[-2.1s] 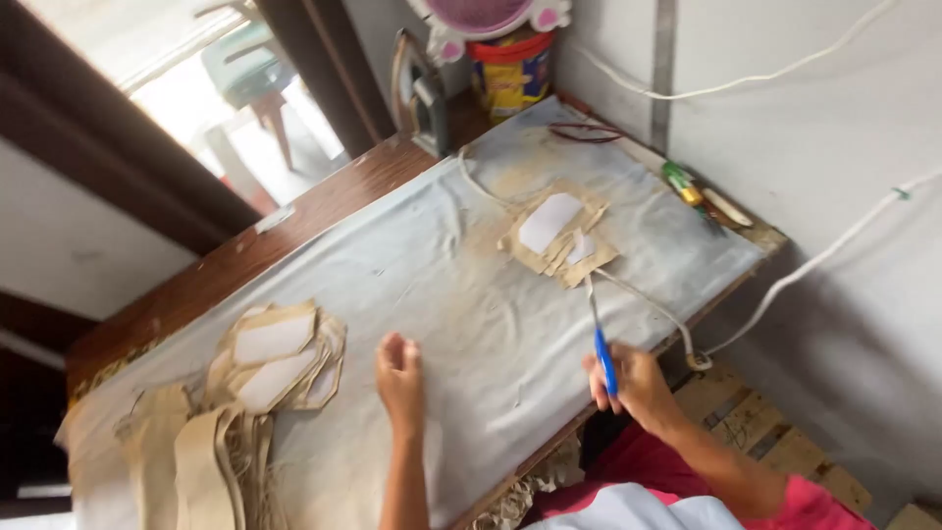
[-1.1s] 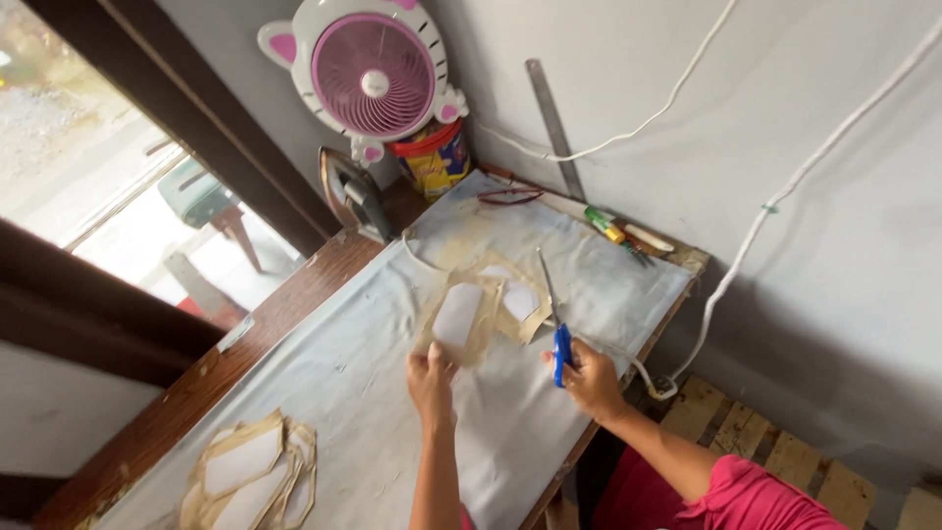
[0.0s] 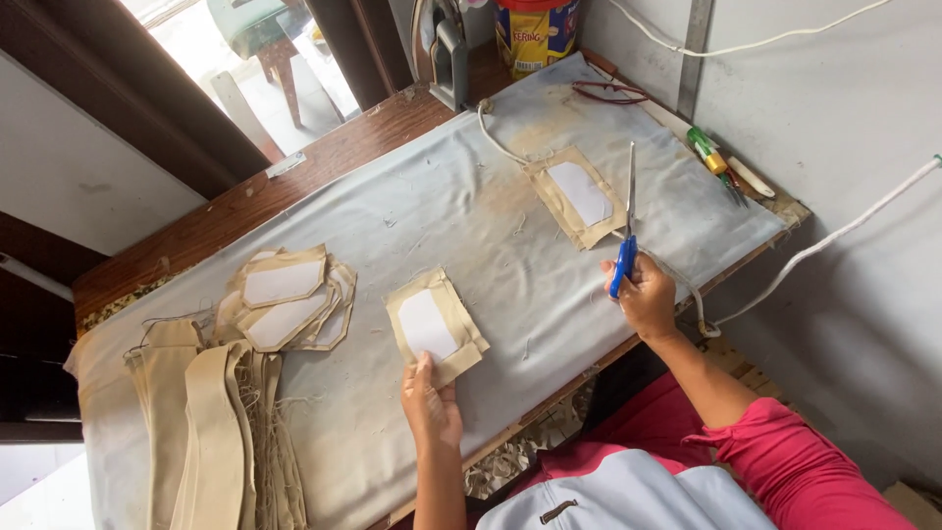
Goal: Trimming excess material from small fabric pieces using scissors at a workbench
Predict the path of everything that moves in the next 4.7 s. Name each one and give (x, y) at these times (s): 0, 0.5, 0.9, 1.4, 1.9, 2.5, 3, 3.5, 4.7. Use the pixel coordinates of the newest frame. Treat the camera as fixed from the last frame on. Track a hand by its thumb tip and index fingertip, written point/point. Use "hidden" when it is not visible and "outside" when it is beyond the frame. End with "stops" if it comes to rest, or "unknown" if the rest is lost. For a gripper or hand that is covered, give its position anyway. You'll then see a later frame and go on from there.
blue-handled scissors: (629, 240) (574, 366) (551, 394) (549, 402) (531, 406) (529, 401) stops
beige fabric piece with white patch: (433, 325) (441, 368) (401, 377) (417, 342) (394, 362) (417, 360) (419, 356) (440, 363) (437, 366)
left hand: (426, 354)/(423, 349) (415, 388)/(431, 383) (381, 420)/(387, 397) (439, 340)/(436, 327) (425, 358)/(419, 351) (446, 358)/(439, 348) (446, 357)/(429, 343) (469, 369)/(465, 358) (463, 372)/(481, 374)
right hand: (607, 266)/(607, 272) (582, 402)/(578, 403) (554, 422)/(568, 434) (554, 430)/(569, 436) (543, 440)/(551, 443) (542, 434)/(550, 436) (536, 437)/(554, 441) (537, 423)/(549, 433) (536, 432)/(549, 437)

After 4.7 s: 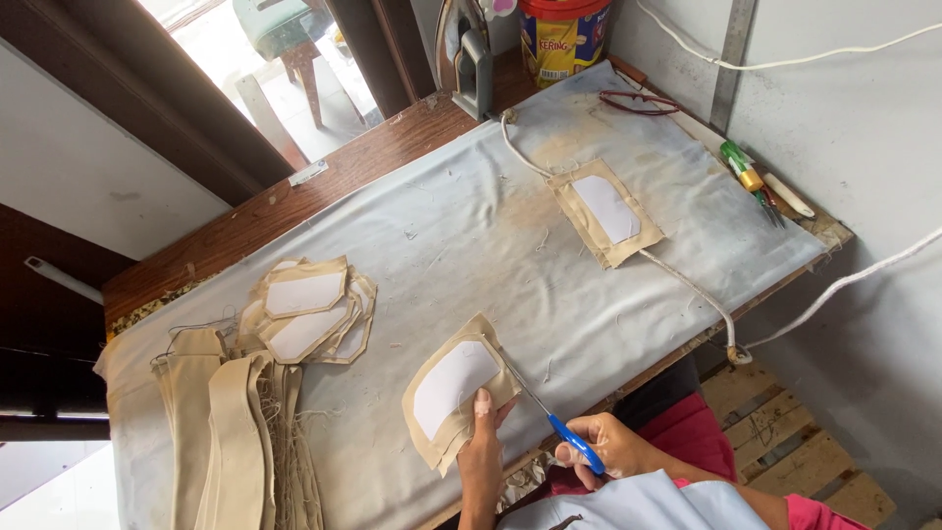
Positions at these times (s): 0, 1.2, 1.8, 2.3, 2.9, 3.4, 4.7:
beige fabric piece with white patch: (458, 390) (454, 379) (452, 381) (445, 380) (444, 369) (445, 372) (458, 378)
left hand: (483, 393)/(501, 393) (467, 407)/(465, 421) (469, 409)/(470, 402) (459, 403)/(462, 403) (456, 381)/(460, 372) (457, 386)/(453, 372) (475, 392)/(477, 384)

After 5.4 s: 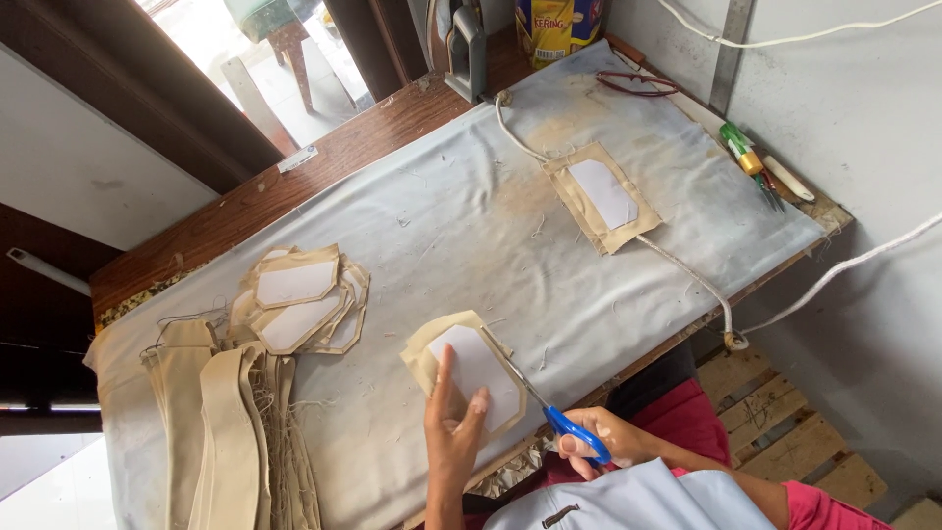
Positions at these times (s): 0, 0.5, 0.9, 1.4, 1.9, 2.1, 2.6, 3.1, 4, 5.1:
blue-handled scissors: (549, 411) (549, 409) (550, 402) (553, 405) (552, 419) (552, 418) (544, 424) (541, 431) (552, 431) (555, 432)
beige fabric piece with white patch: (468, 374) (468, 371) (486, 376) (482, 379) (469, 406) (471, 408) (458, 423) (427, 422) (446, 441) (454, 453)
left hand: (483, 392)/(449, 347) (482, 391)/(447, 348) (501, 400)/(469, 352) (493, 400)/(463, 351) (463, 416)/(472, 376) (466, 418)/(475, 377) (456, 429)/(464, 387) (419, 402)/(397, 366) (449, 406)/(460, 398) (463, 422)/(464, 430)
right hand: (559, 444)/(565, 454) (555, 445)/(571, 453) (558, 434)/(564, 446) (561, 447)/(574, 446) (570, 456)/(563, 460) (569, 454)/(564, 459) (554, 460)/(574, 467) (554, 471)/(576, 470) (567, 468)/(585, 463) (569, 469)/(595, 465)

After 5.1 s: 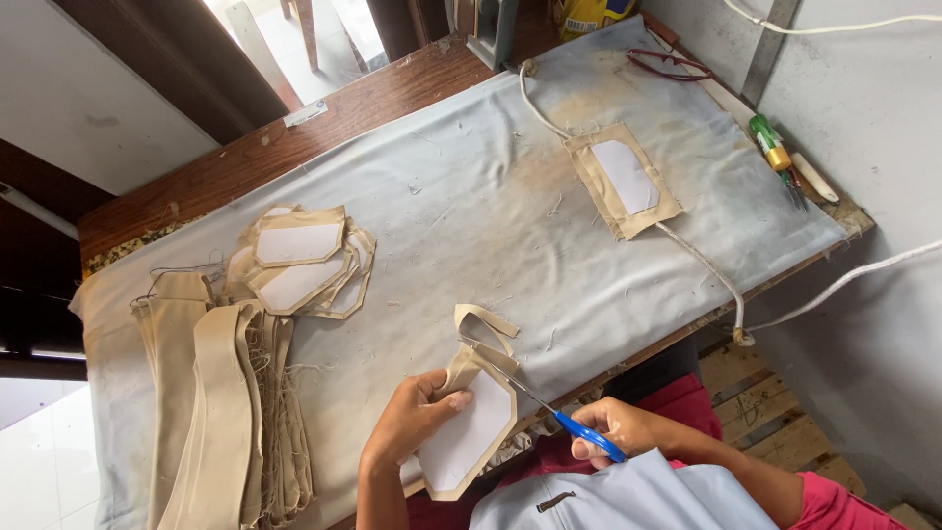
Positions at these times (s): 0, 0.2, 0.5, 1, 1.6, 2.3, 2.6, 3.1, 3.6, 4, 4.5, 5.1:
blue-handled scissors: (556, 414) (555, 416) (555, 417) (554, 416) (548, 416) (575, 360) (582, 358) (585, 354) (574, 353) (548, 370) (547, 363) (553, 374)
beige fabric piece with white patch: (467, 425) (473, 427) (468, 421) (461, 424) (467, 433) (422, 416) (422, 416) (422, 416) (430, 306) (444, 263) stops
thin beige fabric scrap strip: (486, 328) (486, 328) (486, 328) (486, 328) (486, 328) (496, 334) (530, 346) (521, 454) hidden hidden hidden hidden
left hand: (467, 396)/(467, 404) (472, 398)/(477, 403) (467, 392)/(478, 380) (461, 393)/(474, 383) (468, 400)/(469, 412) (513, 356)/(482, 313) (522, 358)/(523, 351) (503, 417)/(500, 368) (419, 303)/(415, 284) (437, 273)/(423, 259) (465, 287)/(401, 266) (440, 283)/(415, 272)
right hand: (568, 451)/(594, 448) (573, 450)/(585, 453) (575, 449)/(585, 454) (563, 452)/(588, 446) (562, 450)/(582, 448) (581, 390)/(588, 412) (588, 387)/(593, 409) (589, 384)/(594, 404) (578, 391)/(588, 404) (553, 393)/(555, 416) (552, 388)/(556, 411) (561, 409)/(573, 417)

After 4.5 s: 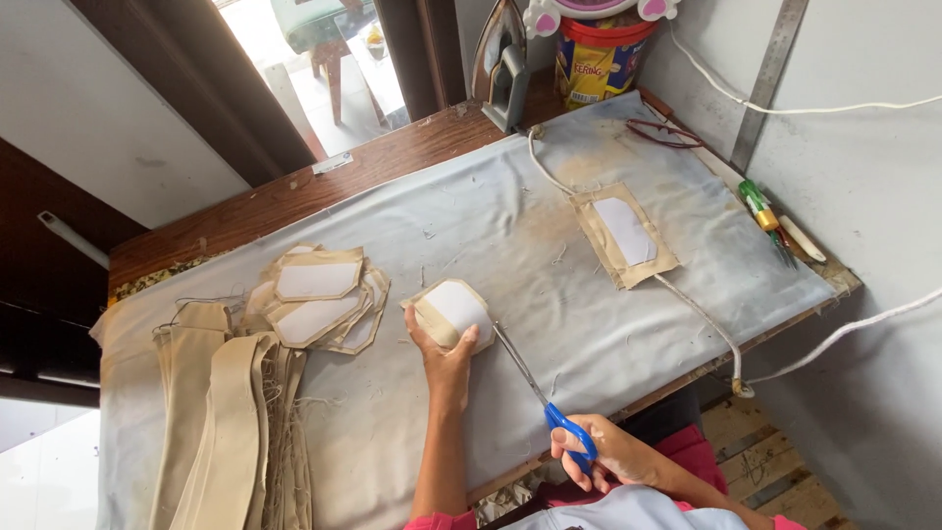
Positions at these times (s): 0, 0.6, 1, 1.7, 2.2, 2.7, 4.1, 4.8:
blue-handled scissors: (548, 406) (554, 418) (552, 418) (551, 420) (563, 418) (535, 429) (550, 430) (540, 398)
beige fabric piece with white patch: (452, 314) (450, 308) (451, 311) (451, 313) (422, 324) (431, 318) (432, 338) (440, 326)
left hand: (471, 328)/(410, 306) (447, 323)/(424, 312) (452, 325)/(429, 311) (451, 325)/(429, 311) (376, 354)/(393, 317) (411, 334)/(426, 316) (358, 357)/(408, 314) (401, 341)/(436, 321)
right hand: (553, 431)/(556, 455) (561, 454)/(573, 462) (556, 453)/(571, 464) (560, 456)/(575, 465) (568, 452)/(590, 463) (541, 462)/(556, 471) (557, 466)/(576, 476) (545, 416)/(554, 446)

